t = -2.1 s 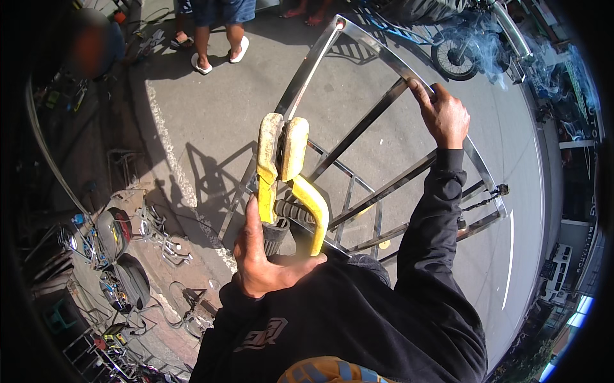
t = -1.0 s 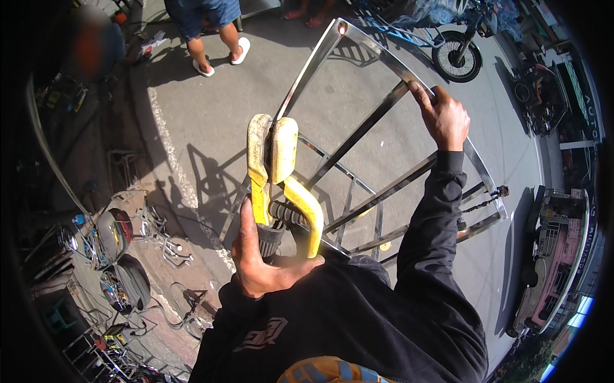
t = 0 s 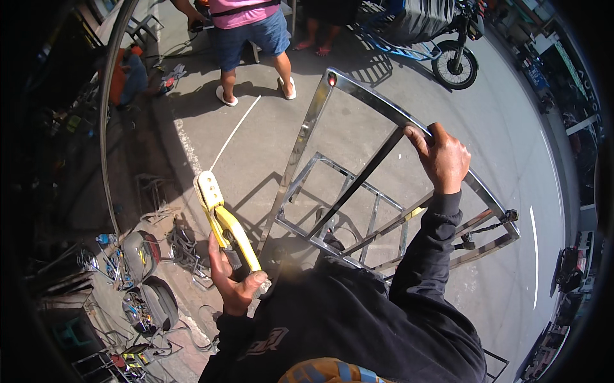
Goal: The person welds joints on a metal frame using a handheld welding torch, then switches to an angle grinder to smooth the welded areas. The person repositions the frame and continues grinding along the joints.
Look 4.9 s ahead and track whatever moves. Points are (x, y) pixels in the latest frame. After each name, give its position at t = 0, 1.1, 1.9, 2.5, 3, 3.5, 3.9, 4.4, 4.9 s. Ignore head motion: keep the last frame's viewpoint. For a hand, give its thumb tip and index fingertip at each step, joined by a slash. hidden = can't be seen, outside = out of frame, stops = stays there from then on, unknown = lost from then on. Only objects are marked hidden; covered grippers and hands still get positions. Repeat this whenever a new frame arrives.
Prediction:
yellow welding electrode holder: (223, 222) (315, 181) (324, 173) stops
left hand: (262, 274)/(214, 231) (345, 243)/(290, 185) (358, 235)/(307, 178) (353, 237)/(302, 178) (360, 238)/(309, 180) (360, 238)/(311, 181) (357, 237)/(302, 180) (352, 240)/(301, 179) (353, 241)/(300, 180)
right hand: (404, 131)/(432, 143) (418, 98)/(438, 111) (415, 99)/(435, 109) stops

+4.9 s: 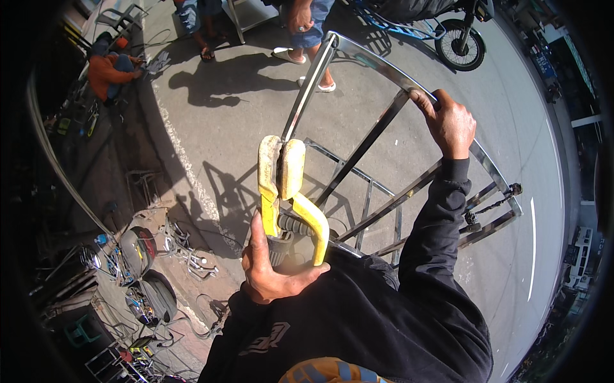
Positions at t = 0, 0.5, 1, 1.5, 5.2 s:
yellow welding electrode holder: (282, 199) (282, 198) (275, 197) (278, 195) (237, 182)
left hand: (320, 271)/(255, 210) (320, 269)/(256, 209) (321, 269)/(253, 208) (317, 267)/(252, 207) (256, 201)/(248, 188)
right hand: (409, 96)/(434, 104) (408, 95)/(434, 106) (409, 96)/(435, 105) (409, 95)/(437, 109) (328, 256)/(332, 250)

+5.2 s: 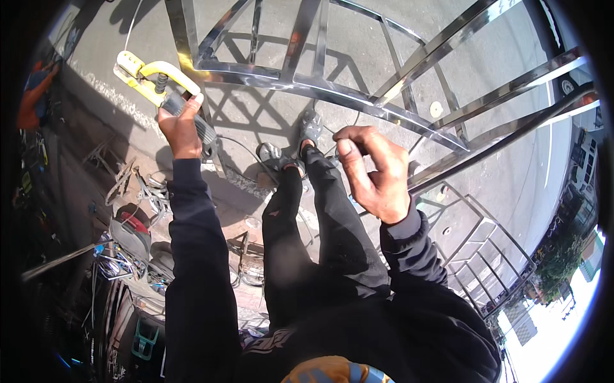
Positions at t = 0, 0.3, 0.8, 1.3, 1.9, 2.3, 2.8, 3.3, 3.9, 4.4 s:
yellow welding electrode holder: (155, 86) (145, 84) (153, 83) (151, 86) (188, 77) (201, 82) (164, 218) (81, 288) hidden hidden
left hand: (197, 98)/(178, 86) (185, 102)/(176, 90) (186, 100)/(172, 93) (183, 107)/(167, 95) (214, 90)/(195, 88) (227, 96)/(208, 98) (194, 216)/(176, 220) (134, 335)/(87, 276) unknown
right hand: (355, 148)/(356, 135) (351, 146)/(353, 149) (355, 138)/(360, 136) (354, 144)/(357, 140) (337, 148)/(338, 146) unknown

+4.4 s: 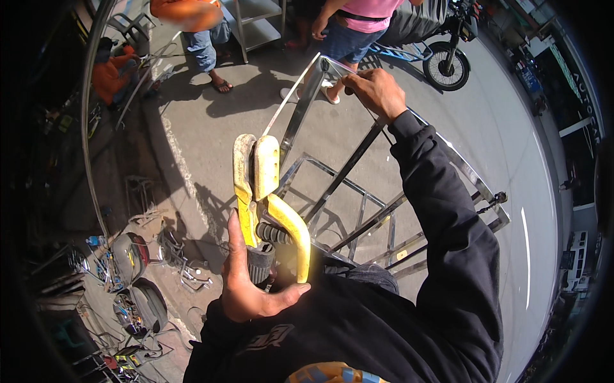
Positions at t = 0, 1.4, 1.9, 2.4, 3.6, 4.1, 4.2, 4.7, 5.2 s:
yellow welding electrode holder: (261, 206) (259, 199) (248, 192) (244, 196) (244, 193) (248, 191) stops
left hand: (300, 286)/(233, 208) (292, 284)/(230, 203) (279, 287)/(223, 196) (286, 293)/(218, 200) (282, 290)/(217, 199) (284, 285)/(222, 198) stops

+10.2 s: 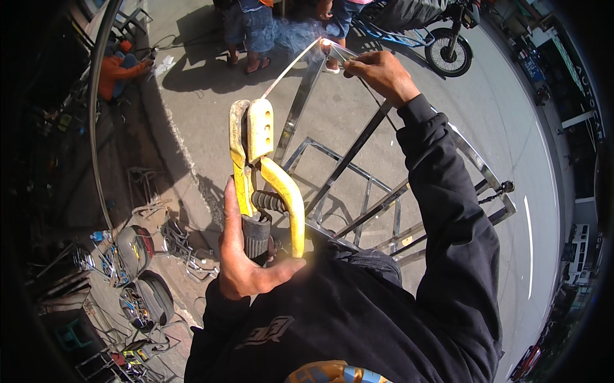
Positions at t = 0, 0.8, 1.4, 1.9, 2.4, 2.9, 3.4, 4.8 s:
yellow welding electrode holder: (256, 169) (262, 166) (258, 168) (260, 168) (260, 168) (263, 169) (265, 169) (184, 269)
thin metal filler rod: (366, 85) (365, 91) (367, 92) (366, 91) (366, 91) (367, 92) (369, 94) (372, 132)
left hand: (297, 264)/(231, 178) (301, 263)/(237, 175) (298, 264)/(236, 176) (298, 262)/(234, 177) (302, 263)/(236, 176) (303, 265)/(240, 178) (305, 264)/(241, 179) (238, 330)/(173, 265)
right hand: (343, 66)/(347, 71) (344, 70)/(350, 73) (348, 71)/(351, 74) (344, 70)/(350, 74) (346, 72)/(357, 70) (347, 72)/(355, 71) (350, 68)/(355, 72) (335, 100)/(333, 110)

